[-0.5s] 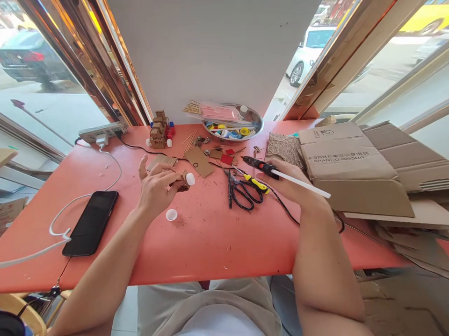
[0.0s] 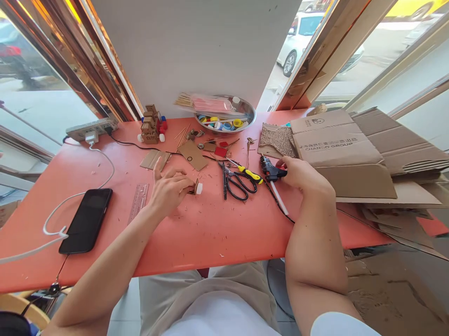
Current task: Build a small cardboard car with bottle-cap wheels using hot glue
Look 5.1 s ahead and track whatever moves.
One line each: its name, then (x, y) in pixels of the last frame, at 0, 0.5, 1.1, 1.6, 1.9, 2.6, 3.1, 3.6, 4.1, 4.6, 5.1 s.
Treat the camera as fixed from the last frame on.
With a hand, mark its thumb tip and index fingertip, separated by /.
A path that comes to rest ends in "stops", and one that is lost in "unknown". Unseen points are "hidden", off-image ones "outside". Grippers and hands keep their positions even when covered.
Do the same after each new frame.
white bottle cap: (199, 189) (200, 193) (183, 202) (182, 201) (180, 199) (174, 192) (174, 192) hidden hidden hidden hidden
white bottle cap: (168, 210) (168, 210) (168, 210) (168, 209) (168, 209) (168, 209) (177, 206) (209, 186) (206, 204) (208, 205) (214, 179)
clear plastic ruler: (139, 203) (139, 203) (139, 203) (139, 203) (139, 203) (132, 246) (130, 246) (140, 198) stops
left hand: (186, 182)/(193, 190) (182, 182)/(198, 184) (180, 166)/(182, 177) (186, 207)/(191, 186) (179, 197)/(188, 183) (167, 208)/(155, 210) (178, 209)/(169, 215) (191, 191)/(189, 191) (186, 191)/(193, 201) (183, 190)/(190, 206) (188, 188)/(185, 195)
right hand: (276, 176)/(276, 171) (213, 190)/(197, 182) (206, 202)/(187, 195) (211, 192)/(196, 181) (212, 191)/(200, 194) (208, 197)/(197, 187) (197, 201)/(196, 187) (203, 192)/(197, 184) (204, 205)/(203, 208) (206, 208)/(208, 212) (212, 185)/(207, 174)

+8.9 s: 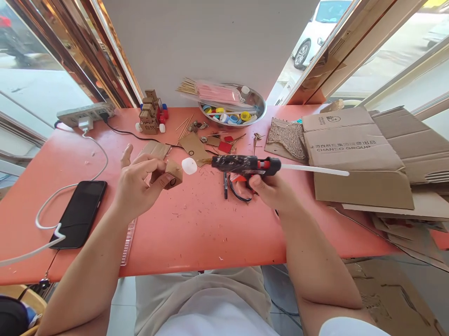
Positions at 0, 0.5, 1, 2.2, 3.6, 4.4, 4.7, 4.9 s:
right hand: (251, 177)/(232, 189) (244, 174)/(231, 185) (240, 176)/(236, 187) (244, 175)/(238, 188) (243, 176)/(240, 189) (244, 176)/(242, 189) stops

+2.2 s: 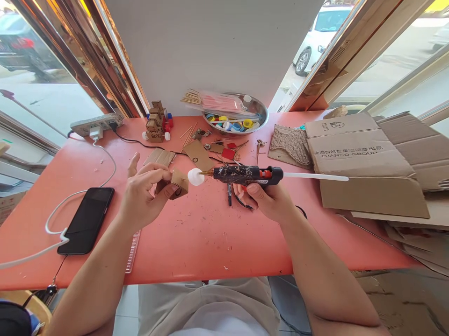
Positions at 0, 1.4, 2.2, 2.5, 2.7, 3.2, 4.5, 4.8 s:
small cardboard car body: (178, 184) (178, 185) (178, 184) (176, 183) (178, 184) (176, 182) (185, 187) (194, 194)
white bottle cap: (196, 176) (195, 176) (195, 176) (191, 173) (193, 175) (191, 172) (201, 180) (210, 190)
black hot glue gun: (247, 175) (247, 176) (248, 175) (247, 176) (247, 177) (249, 176) (283, 184) (283, 184)
left hand: (173, 181)/(168, 188) (173, 180)/(168, 188) (171, 181)/(167, 188) (169, 178)/(165, 187) (172, 180)/(167, 188) (171, 177)/(167, 185) (179, 183)/(178, 192) (188, 187)/(186, 198)
right hand: (248, 183)/(242, 196) (246, 184)/(244, 196) (247, 185)/(246, 196) (247, 187)/(244, 197) (246, 187)/(246, 199) (251, 187)/(241, 197) (218, 190)/(212, 180) (206, 197)/(197, 183)

